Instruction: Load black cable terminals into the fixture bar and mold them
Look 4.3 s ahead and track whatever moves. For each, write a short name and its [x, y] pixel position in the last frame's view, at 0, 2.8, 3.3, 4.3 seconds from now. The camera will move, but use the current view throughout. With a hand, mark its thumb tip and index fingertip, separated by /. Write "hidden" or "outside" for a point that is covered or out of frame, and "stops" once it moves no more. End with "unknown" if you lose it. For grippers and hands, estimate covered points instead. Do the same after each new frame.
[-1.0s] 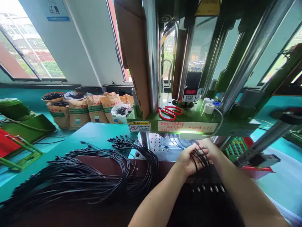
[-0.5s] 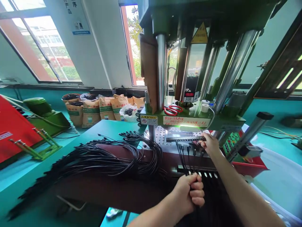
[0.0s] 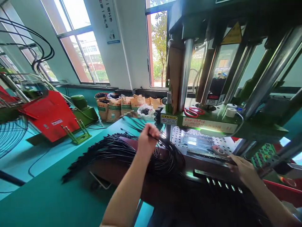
metal fixture bar: [219, 179] [202, 140] stops
bunch of black cables with terminals: [224, 202] [208, 156] [202, 164] [202, 162]
left hand: [149, 123]/[150, 129] [193, 139]/[191, 136] [188, 138]/[189, 137] [196, 137]/[195, 137]
right hand: [230, 156]/[230, 157] [209, 142]/[210, 147] [210, 142]/[209, 145] [204, 139]/[200, 138]

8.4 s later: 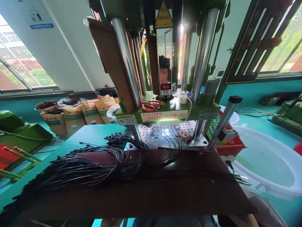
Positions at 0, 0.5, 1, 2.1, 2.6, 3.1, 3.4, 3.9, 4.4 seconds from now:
bunch of black cables with metal terminals: [212, 175] [212, 175] [212, 175] [209, 174] [215, 175] [222, 168] [229, 175] [209, 219] [207, 221]
right hand: [228, 207]/[227, 201] [226, 208]/[224, 203] [225, 208]/[224, 201] [254, 201]/[246, 190] [215, 185]/[207, 183] [218, 159]/[222, 156] [229, 164]/[225, 163] [217, 195]/[202, 181] [203, 183]/[192, 180]

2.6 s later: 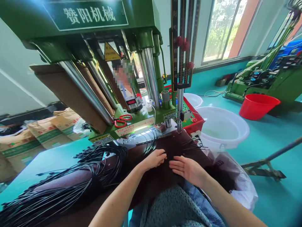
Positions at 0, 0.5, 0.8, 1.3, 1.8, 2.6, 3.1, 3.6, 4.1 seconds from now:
bunch of black cables with metal terminals: [182, 148] [187, 141] [190, 144] [179, 180] [177, 182] [179, 191] [168, 181] [145, 172] [176, 179]
left hand: [168, 155]/[165, 159] [170, 155]/[167, 159] [170, 174]/[167, 176] [184, 176]/[188, 183] [179, 167]/[185, 177] [180, 176]/[181, 175] [170, 165]/[169, 168] [142, 154]/[145, 155] [176, 164]/[177, 165]
right hand: [182, 155]/[177, 156] [185, 135]/[186, 132] [188, 135]/[185, 136] [178, 160]/[169, 155] [170, 157]/[164, 159] [173, 169]/[179, 169] [168, 158]/[175, 164] [201, 170]/[208, 173] [174, 159]/[172, 150]

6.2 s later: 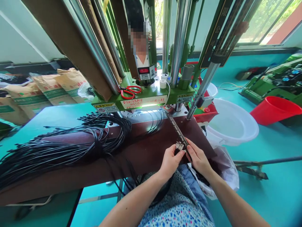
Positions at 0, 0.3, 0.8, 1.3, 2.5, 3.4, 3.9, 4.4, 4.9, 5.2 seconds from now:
metal fixture bar: [178, 131] [185, 134] [177, 134] [179, 133] [175, 136] [176, 141] [170, 141] [174, 138] [175, 134] [174, 135]
bunch of black cables with metal terminals: [174, 163] [169, 159] [171, 163] [170, 164] [168, 166] [168, 172] [167, 172] [166, 172] [161, 171] [162, 170]
left hand: [187, 149]/[183, 151] [178, 141]/[175, 145] [187, 148]/[179, 151] [177, 141]/[173, 146] [174, 140]/[174, 146] [172, 143]/[173, 151] [171, 144]/[169, 153] [162, 138]/[166, 142] [156, 142]/[159, 146] [157, 143]/[158, 145]
right hand: [187, 145]/[183, 138] [191, 143]/[187, 135] [187, 147]/[182, 139] [189, 145]/[183, 138] [186, 148]/[181, 140] [187, 149]/[181, 142] [183, 152]/[177, 143] [184, 146]/[179, 142] [186, 143]/[186, 143] [187, 144]/[186, 143]

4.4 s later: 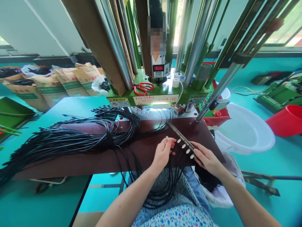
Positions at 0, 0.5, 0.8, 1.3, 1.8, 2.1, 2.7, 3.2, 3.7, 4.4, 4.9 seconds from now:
metal fixture bar: [183, 139] [183, 135] [183, 136] [189, 141] [189, 141] [185, 139] [190, 144] [191, 148] [190, 148] stops
bunch of black cables with metal terminals: [173, 172] [169, 169] [169, 169] [170, 168] [173, 170] [173, 171] [175, 172] [180, 175] [178, 174] [175, 171] [174, 169]
left hand: [171, 138]/[174, 142] [165, 141]/[167, 145] [165, 142]/[167, 144] [170, 146]/[170, 148] [171, 143]/[171, 148] [171, 141]/[171, 147] [174, 140]/[172, 148] [184, 142]/[179, 150] [182, 142]/[179, 150] [174, 141]/[172, 149] [174, 140]/[171, 151]
right hand: [193, 148]/[187, 144] [194, 146]/[194, 146] [195, 146]/[194, 145] [173, 142]/[171, 144] [177, 145]/[177, 150] [181, 143]/[182, 149] [204, 161]/[199, 156] [206, 170]/[195, 152] [206, 167]/[192, 150] [204, 160]/[191, 146] [203, 160]/[190, 146]

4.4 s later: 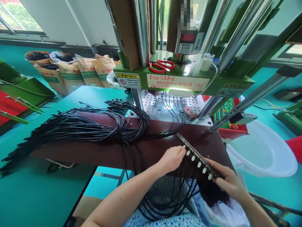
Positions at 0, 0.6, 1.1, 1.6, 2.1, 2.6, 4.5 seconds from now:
bunch of black cables with metal terminals: [182, 182] [181, 180] [181, 183] [185, 174] [188, 168] stops
left hand: [185, 149]/[181, 157] [185, 149]/[180, 159] [185, 146]/[182, 153] [165, 128]/[165, 125] [165, 130]/[166, 127] [166, 131]/[167, 128] [166, 130]/[168, 128]

